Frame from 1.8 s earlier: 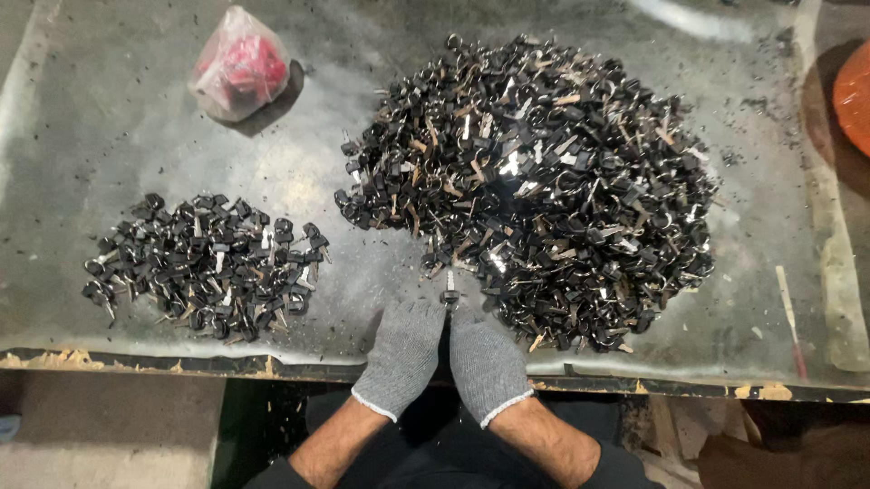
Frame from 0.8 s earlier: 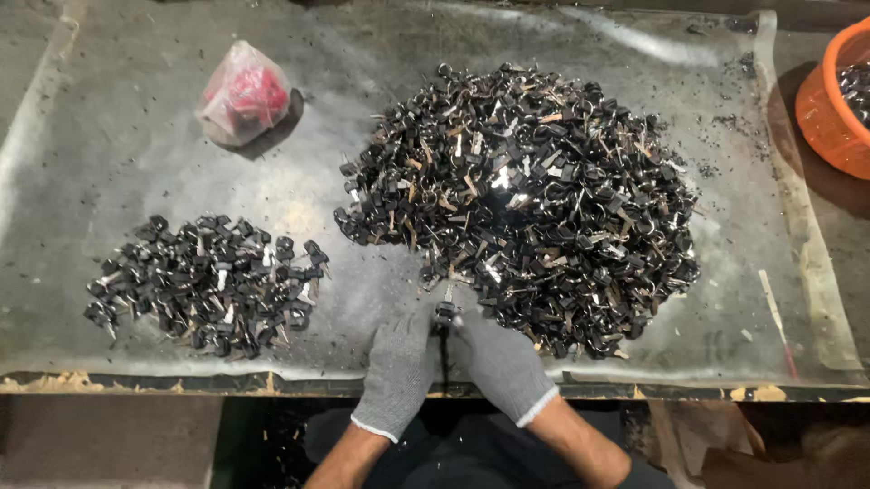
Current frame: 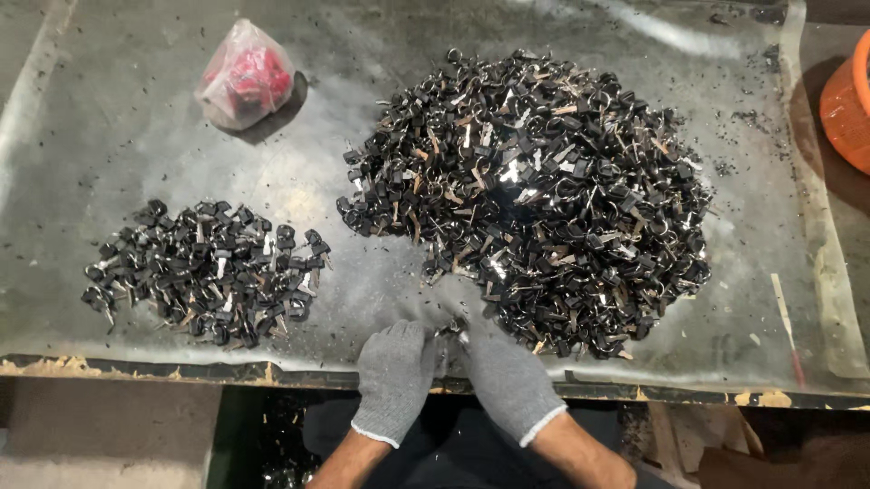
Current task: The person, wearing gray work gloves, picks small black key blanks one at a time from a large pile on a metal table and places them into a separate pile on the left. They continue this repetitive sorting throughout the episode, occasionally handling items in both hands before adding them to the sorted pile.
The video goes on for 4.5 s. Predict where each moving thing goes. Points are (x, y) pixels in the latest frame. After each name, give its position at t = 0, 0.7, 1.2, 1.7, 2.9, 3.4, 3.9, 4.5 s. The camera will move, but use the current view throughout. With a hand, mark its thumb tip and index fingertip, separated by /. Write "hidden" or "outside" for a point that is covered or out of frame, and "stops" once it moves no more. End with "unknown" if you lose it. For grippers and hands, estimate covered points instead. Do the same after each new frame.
metal-handled hand tool: (464, 336) (455, 333) (460, 337) (653, 372) (721, 330) hidden hidden (707, 354)
small pile of black keys: (207, 273) (207, 273) (182, 270) stops
left hand: (432, 342)/(427, 335) (436, 346)/(432, 346) (341, 259)/(322, 217) (282, 278)/(242, 242) (318, 314)/(290, 279) (321, 325)/(297, 284) (308, 346)/(291, 305) (300, 337)/(282, 298)
right hand: (464, 354)/(478, 297) (469, 340)/(476, 323) (456, 351)/(467, 310) (631, 364)/(659, 359) (704, 317)/(718, 326) unknown

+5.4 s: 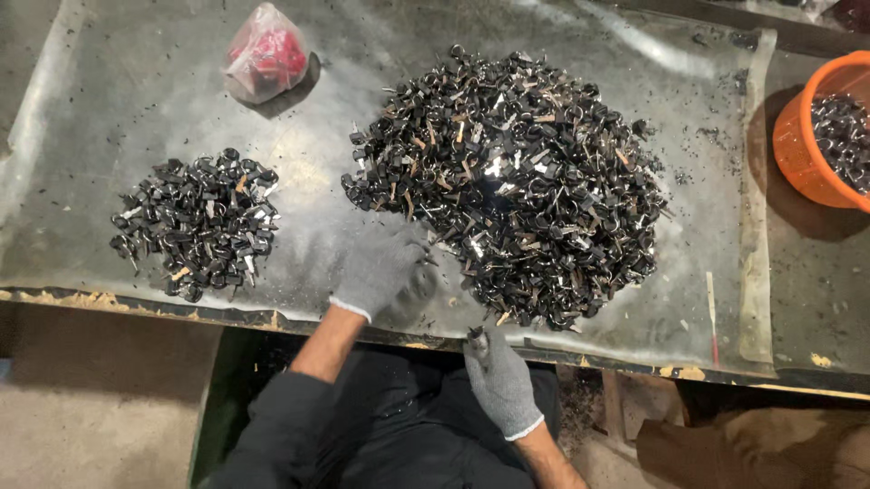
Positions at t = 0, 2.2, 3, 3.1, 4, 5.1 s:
black-headed key: hidden (415, 278) (415, 278) (415, 278) (437, 295) (445, 290)
metal-handled hand tool: (478, 342) (455, 269) (445, 265) (441, 290) (458, 313) hidden
left hand: (415, 263)/(420, 255) (333, 167)/(310, 152) (410, 288)/(399, 248) (407, 291)/(392, 258) (438, 306)/(434, 283) (429, 304)/(436, 292)
right hand: (466, 347)/(482, 326) (457, 373)/(474, 336) (448, 286)/(448, 265) (457, 315)/(455, 287) (451, 318)/(465, 303) (451, 310)/(454, 299)

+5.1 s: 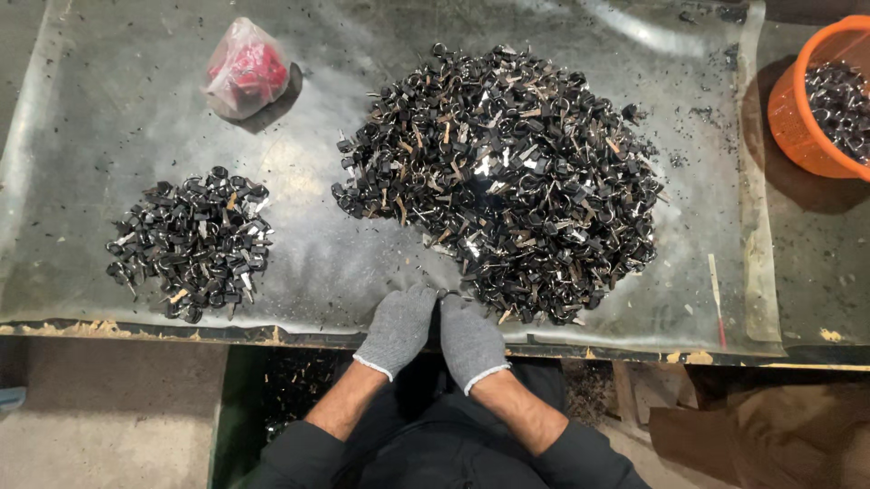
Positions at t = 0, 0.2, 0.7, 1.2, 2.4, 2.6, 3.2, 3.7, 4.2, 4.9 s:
metal-handled hand tool: hidden hidden hidden hidden (449, 306) (444, 326) (446, 305) (441, 305) (444, 305) hidden
left hand: (430, 306)/(437, 294) (435, 303)/(435, 289) (432, 302)/(434, 294) (426, 304)/(429, 274) (432, 311)/(422, 313) (431, 309)/(420, 305) (431, 304)/(429, 292) (431, 304)/(429, 295) (431, 302)/(432, 293) (427, 300)/(436, 278)
right hand: (453, 311)/(455, 299) (448, 313)/(451, 306) (452, 307)/(454, 303) (447, 314)/(449, 298) (436, 317)/(444, 303) (439, 339)/(442, 332) (436, 312)/(448, 289) (436, 316)/(445, 279) (447, 307)/(451, 289) (438, 309)/(450, 289)

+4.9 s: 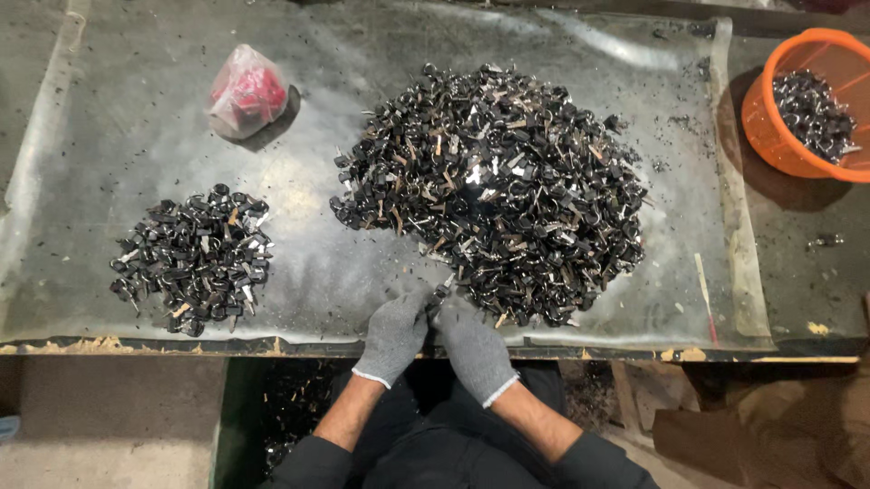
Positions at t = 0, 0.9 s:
left hand: (425, 308)/(433, 286) (430, 315)/(428, 311)

